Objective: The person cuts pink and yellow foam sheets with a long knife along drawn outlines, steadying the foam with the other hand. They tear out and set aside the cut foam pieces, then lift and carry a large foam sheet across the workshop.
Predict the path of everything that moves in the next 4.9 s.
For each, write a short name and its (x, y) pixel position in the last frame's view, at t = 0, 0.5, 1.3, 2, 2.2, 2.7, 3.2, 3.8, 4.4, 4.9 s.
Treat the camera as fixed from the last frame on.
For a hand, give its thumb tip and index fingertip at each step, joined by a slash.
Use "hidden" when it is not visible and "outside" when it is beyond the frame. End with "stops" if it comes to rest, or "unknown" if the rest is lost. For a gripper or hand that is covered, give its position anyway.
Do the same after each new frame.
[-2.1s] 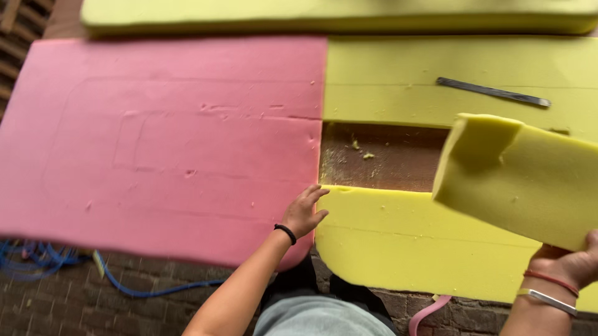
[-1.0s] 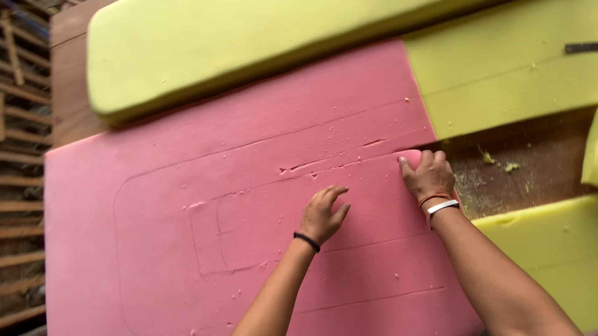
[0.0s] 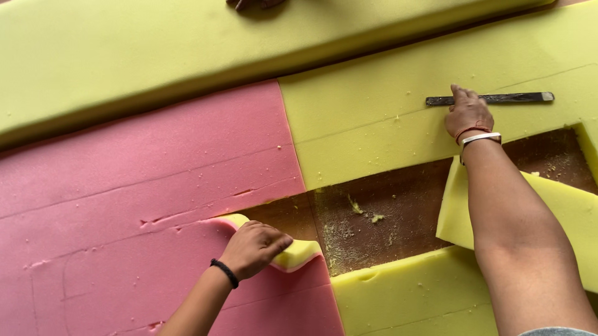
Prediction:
long flat knife blade: (490, 98) (355, 195) (342, 224) (336, 243) (345, 249) (348, 254) (309, 217) (296, 211) (249, 221) (271, 243)
pink foam strip: (178, 275) (193, 266) (197, 264) (197, 265) (195, 266) (194, 264) (184, 257) (167, 263) (164, 265) (162, 266)
left hand: (291, 240)/(276, 245) (296, 274)/(297, 237) (286, 272)/(297, 243) (278, 273)/(292, 249) (273, 276)/(291, 251) (258, 282)/(280, 256) (224, 303)/(248, 277) (207, 322)/(233, 294) (222, 305)/(248, 278) (211, 314)/(240, 287)
right hand: (453, 104)/(450, 83) (317, 200)/(308, 191) (362, 226)/(357, 223) (354, 238)/(360, 236) (363, 249)/(365, 240) (371, 248)/(366, 244) (338, 225)/(325, 214) (311, 217)/(313, 209) (257, 223)/(264, 217) (277, 248)/(282, 243)

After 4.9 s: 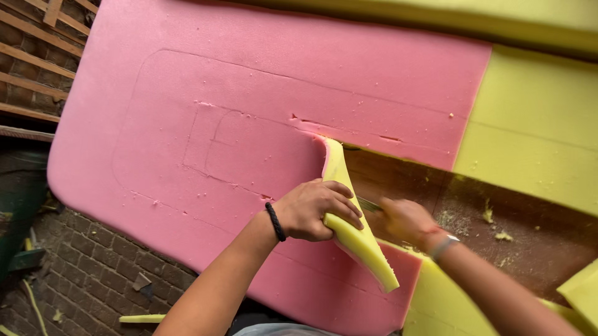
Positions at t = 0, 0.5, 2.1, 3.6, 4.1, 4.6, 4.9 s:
long flat knife blade: (367, 203) (382, 201) (395, 87) (202, 69) stops
pink foam strip: (299, 171) (279, 181) (331, 172) (333, 178) (343, 181) (327, 180) (324, 182)
left hand: (326, 233)/(359, 228) (237, 221)/(273, 214) (355, 244)/(374, 186) (248, 136)/(251, 124) (248, 146)/(250, 146) (230, 192)/(234, 136) (235, 181)/(245, 146)
right hand: (376, 212)/(381, 210) (408, 211)/(408, 201) (442, 156)/(437, 155) (259, 151)/(282, 146) (250, 163)/(268, 161) (248, 188)/(264, 147) (243, 195)/(266, 150)

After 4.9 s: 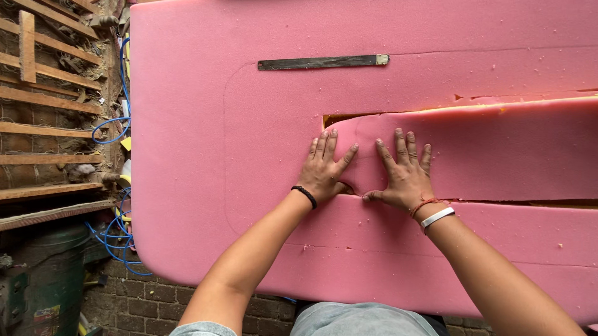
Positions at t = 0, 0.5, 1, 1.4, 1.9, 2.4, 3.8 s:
pink foam strip: (486, 154) (486, 156) (497, 153) (509, 153) outside outside (406, 172)
left hand: (348, 187)/(358, 143) (340, 167)/(360, 143) (364, 166)/(389, 148) (358, 159)/(382, 143) (389, 163)/(401, 127) (459, 188)/(510, 164) (347, 258)/(342, 226)
right hand: (365, 199)/(379, 140) (373, 191)/(378, 149) (409, 187)/(412, 150) (414, 202)/(423, 159) (574, 182)/(568, 153) outside (361, 310)/(349, 255)

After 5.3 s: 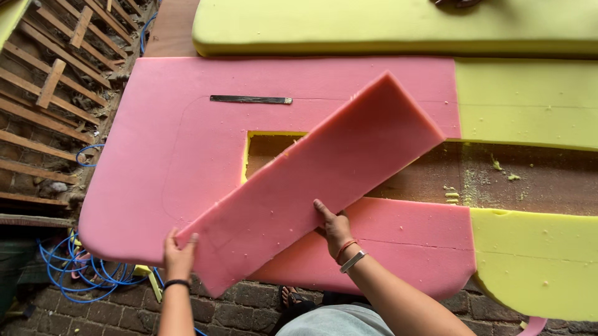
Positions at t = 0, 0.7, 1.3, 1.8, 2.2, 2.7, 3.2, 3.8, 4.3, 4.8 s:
yellow foam strip: hidden (151, 183) outside outside outside outside outside hidden hidden hidden
pink foam strip: (313, 179) (267, 165) (74, 174) (53, 138) (69, 96) outside outside hidden hidden hidden
left hand: (198, 231)/(174, 226) (149, 255)/(162, 236) (2, 312)/(17, 294) outside outside outside (26, 131)/(34, 136) (86, 41)/(93, 41) (98, 13)/(97, 9) outside
right hand: (317, 201)/(325, 203) (270, 187)/(269, 186) (68, 206)/(70, 197) (59, 161)/(55, 164) (37, 127)/(49, 112) outside (112, 114)/(135, 113) (178, 72)/(180, 73) (161, 25)/(165, 27) outside

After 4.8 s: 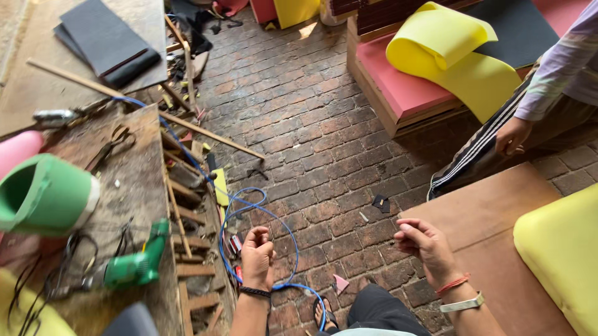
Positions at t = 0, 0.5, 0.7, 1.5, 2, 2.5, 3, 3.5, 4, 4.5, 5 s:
left hand: (272, 244)/(265, 231) (284, 140)/(279, 132) (273, 107)/(271, 104) (291, 40)/(293, 40) (344, 21)/(348, 25) (428, 6)/(431, 10) (479, 25)/(479, 28) (462, 26)/(464, 30) (446, 11)/(447, 13) (437, 11)/(439, 12) (433, 18)/(438, 21)
right hand: (407, 229)/(400, 225) (399, 125)/(395, 126) (375, 104)/(371, 105) (393, 40)/(394, 41) (392, 28)/(390, 32) (456, 72)/(455, 76) (507, 85)/(505, 87) (517, 53)/(513, 56) (509, 40)/(506, 42) (506, 36)/(503, 39) (549, 2)/(545, 7)

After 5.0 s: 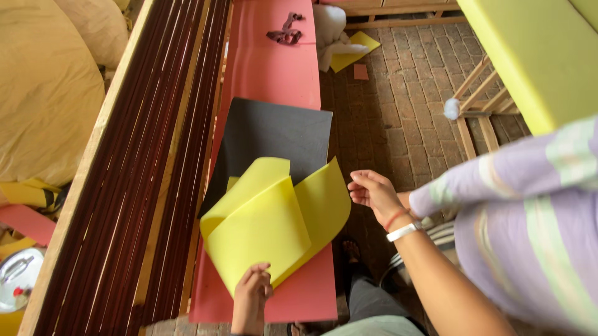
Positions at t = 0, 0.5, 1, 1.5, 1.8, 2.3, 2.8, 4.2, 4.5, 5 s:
large rounded yellow foam slab: (528, 56) (528, 56) (528, 56) (528, 56) (528, 56) outside outside (581, 103) (583, 89) (575, 70)
left hand: (263, 272)/(268, 264) (276, 233)/(276, 225) (326, 176)/(328, 171) (377, 161)/(381, 158) (411, 132)/(420, 130) (478, 90)/(481, 95) (515, 94)/(513, 103) (568, 112)/(567, 107) (590, 109)/(567, 109) (594, 89)/(586, 97)
right hand: (355, 173)/(353, 176) (399, 128)/(399, 132) (507, 156)/(503, 159) (566, 217)/(560, 219) (533, 203)/(524, 205) (535, 167)/(511, 181) (531, 170)/(508, 168) (478, 172)/(450, 180) (477, 173)/(446, 181) (462, 170)/(452, 171)

